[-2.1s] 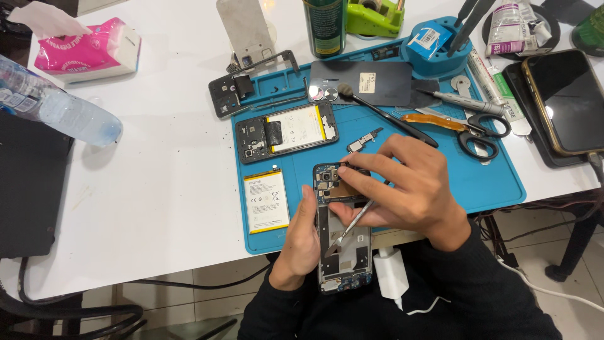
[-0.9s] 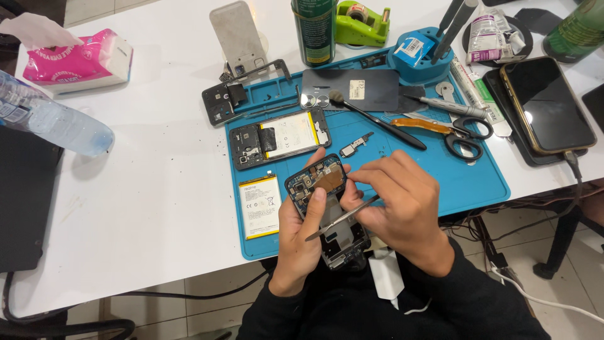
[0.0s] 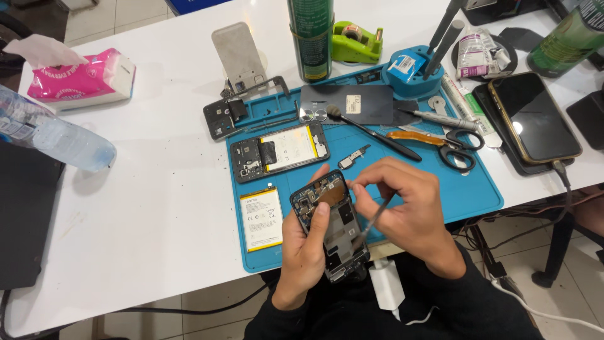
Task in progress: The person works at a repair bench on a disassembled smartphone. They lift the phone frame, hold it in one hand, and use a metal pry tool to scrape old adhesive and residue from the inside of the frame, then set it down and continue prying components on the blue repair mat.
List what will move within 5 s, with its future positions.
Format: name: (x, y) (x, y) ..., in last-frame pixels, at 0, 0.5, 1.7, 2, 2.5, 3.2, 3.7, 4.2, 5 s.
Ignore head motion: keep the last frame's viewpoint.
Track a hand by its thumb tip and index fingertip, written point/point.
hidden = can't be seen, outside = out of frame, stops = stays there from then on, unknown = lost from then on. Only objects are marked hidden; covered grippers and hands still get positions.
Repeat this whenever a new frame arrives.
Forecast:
smartphone mid-frame: (330, 227) (326, 226) (324, 256) (322, 251) (208, 270) (213, 260) (251, 228) (256, 229) (252, 235)
metal pry tool: (377, 215) (390, 215) (352, 237) (382, 216) (308, 237) (312, 226) (372, 221) (401, 220) (396, 229)
phone motherboard with copper shield: (319, 194) (312, 193) (324, 199) (343, 168) (275, 205) (265, 211) hidden hidden hidden
small charging circuit board: (351, 268) (349, 267) (334, 313) (344, 303) (261, 290) (276, 272) (316, 236) (318, 223) (312, 222)
left hand: (323, 204)/(324, 171) (317, 203)/(317, 169) (287, 202)/(333, 180) (276, 198)/(330, 186) (132, 268)/(167, 204) (139, 278)/(163, 210) (182, 254)/(198, 187) (194, 260)/(226, 185) (198, 276)/(224, 196)
right hand: (355, 188)/(358, 183) (362, 189)/(361, 188) (333, 214)/(340, 193) (359, 168)/(363, 163) (291, 213)/(295, 203) (293, 216)/(287, 202) (352, 226)/(340, 223) (377, 230)/(363, 223) (367, 230)/(356, 224)

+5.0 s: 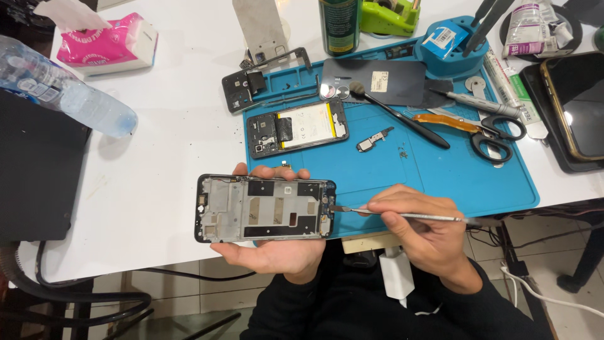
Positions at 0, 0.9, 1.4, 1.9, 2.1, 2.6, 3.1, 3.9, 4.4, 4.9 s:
smartphone mid-frame: (265, 209) (268, 206) (273, 199) (272, 210) (273, 202) (282, 189) (281, 196) (289, 206) (298, 189) (292, 187)
metal pry tool: (415, 215) (419, 195) (418, 195) (423, 205) (423, 191) (426, 184) (441, 201) (386, 219) (409, 186) (479, 188)
small charging circuit board: (327, 200) (337, 196) (340, 193) (335, 189) (341, 192) (352, 190) (348, 191) (353, 196) (361, 202) (356, 196)
left hand: (211, 243)/(240, 168) (212, 240)/(241, 160) (213, 235)/(247, 154) (218, 254)/(247, 164) (214, 245)/(247, 157) (217, 218)/(261, 139) (223, 235)/(264, 153) (236, 246)/(280, 161) (239, 204)/(295, 141) (232, 200)/(278, 141)
right hand: (384, 214)/(373, 206) (400, 194)/(384, 191) (407, 196)/(386, 191) (401, 203)/(388, 194) (408, 192)/(389, 189) (417, 184)/(395, 186) (412, 203)/(400, 199) (367, 197)/(371, 192) (387, 159)/(391, 159) (443, 170)/(417, 171)

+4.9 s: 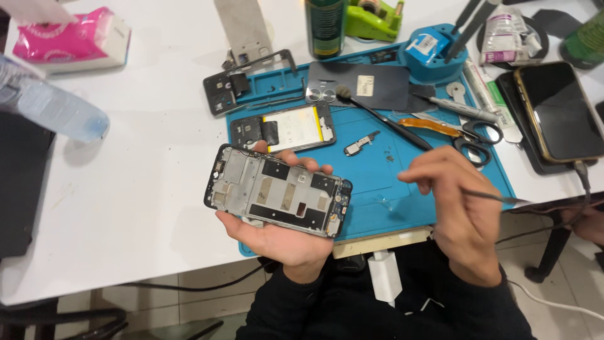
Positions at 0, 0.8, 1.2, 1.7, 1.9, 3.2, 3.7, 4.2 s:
smartphone mid-frame: (277, 192) (258, 217) (254, 219) (248, 224) (247, 225) (253, 220) (255, 228) (253, 236)
metal pry tool: (462, 191) (392, 267) (384, 268) (364, 267) (365, 267) (395, 215) (429, 246) (399, 238)
small charging circuit board: (343, 200) (320, 194) (318, 194) (311, 194) (310, 196) (322, 206) (327, 209) (322, 205)
left hand: (215, 207)/(263, 145) (206, 265)/(224, 177) (202, 272)/(217, 181) (200, 280)/(210, 192) (200, 281)/(211, 190) (198, 259)/(220, 187) (199, 267)/(222, 195) (203, 293)/(222, 204)
right hand: (429, 174)/(403, 175) (350, 255)/(355, 230) (346, 256)/(347, 234) (334, 252)/(337, 237) (337, 253)/(340, 234) (377, 207)/(350, 184) (384, 227)/(378, 207) (357, 222)/(354, 200)

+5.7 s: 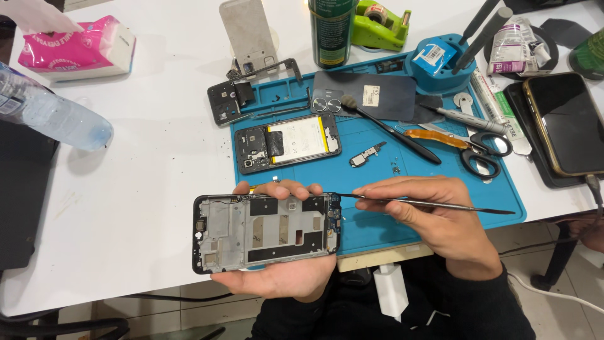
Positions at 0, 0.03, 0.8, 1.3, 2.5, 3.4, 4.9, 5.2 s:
smartphone mid-frame: (267, 231) (267, 231) (262, 231) (260, 228) (255, 227) (180, 260) (367, 221) (368, 215)
metal pry tool: (425, 203) (424, 202) (418, 278) (389, 279) (397, 262) (346, 234) (440, 209) (430, 196)
small charging circuit board: (333, 214) (333, 214) (330, 214) (323, 208) (352, 203) (323, 205) hidden hidden
left hand: (209, 273)/(243, 185) (209, 273)/(243, 185) (205, 276)/(237, 190) (206, 277)/(226, 189) (209, 279)/(218, 188) (135, 318)/(131, 238) (345, 260)/(310, 197) (345, 253)/(315, 197)
right hand: (385, 210)/(369, 192) (385, 209)/(370, 192) (369, 284)/(363, 242) (343, 270)/(346, 235) (356, 259)/(358, 221) (335, 215)/(327, 198) (408, 255)/(411, 179) (402, 250)/(407, 171)

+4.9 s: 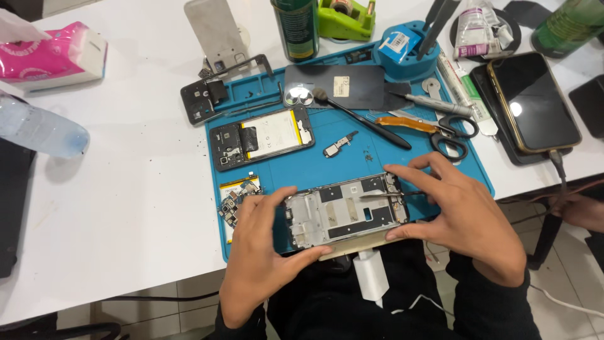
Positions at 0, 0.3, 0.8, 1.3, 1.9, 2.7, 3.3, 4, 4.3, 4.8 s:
metal pry tool: (415, 194) (406, 182) (414, 189) (407, 192) (404, 192) (410, 189) (401, 157) (434, 126) (509, 207) (504, 220)
black cleaning brush: (362, 120) (362, 120) (362, 120) (362, 120) (362, 120) (362, 120) (362, 120) (399, 116) (452, 198) (459, 211)
left hand: (326, 250)/(289, 190) (326, 244)/(294, 190) (368, 238)/(332, 179) (386, 225)/(362, 174) (386, 225)/(362, 175) (396, 222)/(376, 172) (396, 225)/(375, 173) (398, 221)/(376, 169) stops
right hand: (387, 241)/(387, 166) (382, 237)/(384, 159) (383, 225)/(384, 166) (385, 219)/(384, 170) (383, 211)/(385, 176) (404, 194)/(399, 180) (392, 160)/(397, 154) (420, 134)/(429, 132) (488, 199)/(495, 219) (475, 214)/(497, 235)

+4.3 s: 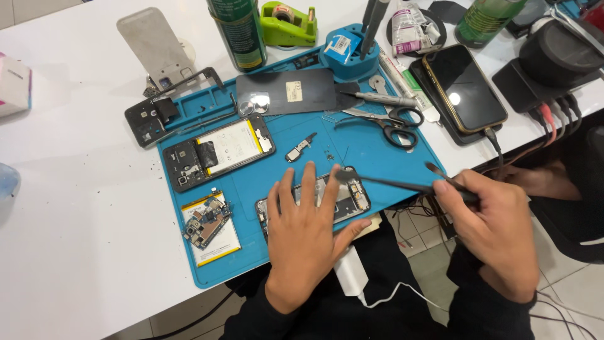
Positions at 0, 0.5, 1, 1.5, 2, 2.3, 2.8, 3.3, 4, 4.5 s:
metal pry tool: (458, 187) (456, 200) (457, 208) (463, 210) (462, 206) (453, 194) (443, 192) (449, 168) (380, 151) (366, 139)
black cleaning brush: (408, 186) (415, 198) (420, 207) (421, 210) (422, 208) (413, 194) (398, 195) (394, 159) (336, 146) (335, 132)
left hand: (367, 219)/(334, 171) (364, 218)/(334, 169) (365, 221)/(333, 171) (367, 224)/(333, 171) (368, 223)/(331, 170) (367, 222)/(332, 170) (363, 218)/(332, 169) (360, 220)/(311, 162) (256, 224)/(249, 207) (267, 223)/(262, 210)
right hand: (440, 183)/(448, 200) (431, 199)/(453, 214) (438, 208)/(455, 226) (437, 210)/(451, 226) (437, 207)/(455, 226) (431, 196)/(445, 213) (416, 197)/(427, 204) (432, 167)/(433, 184) (371, 162)/(378, 148) (366, 147)/(371, 140)

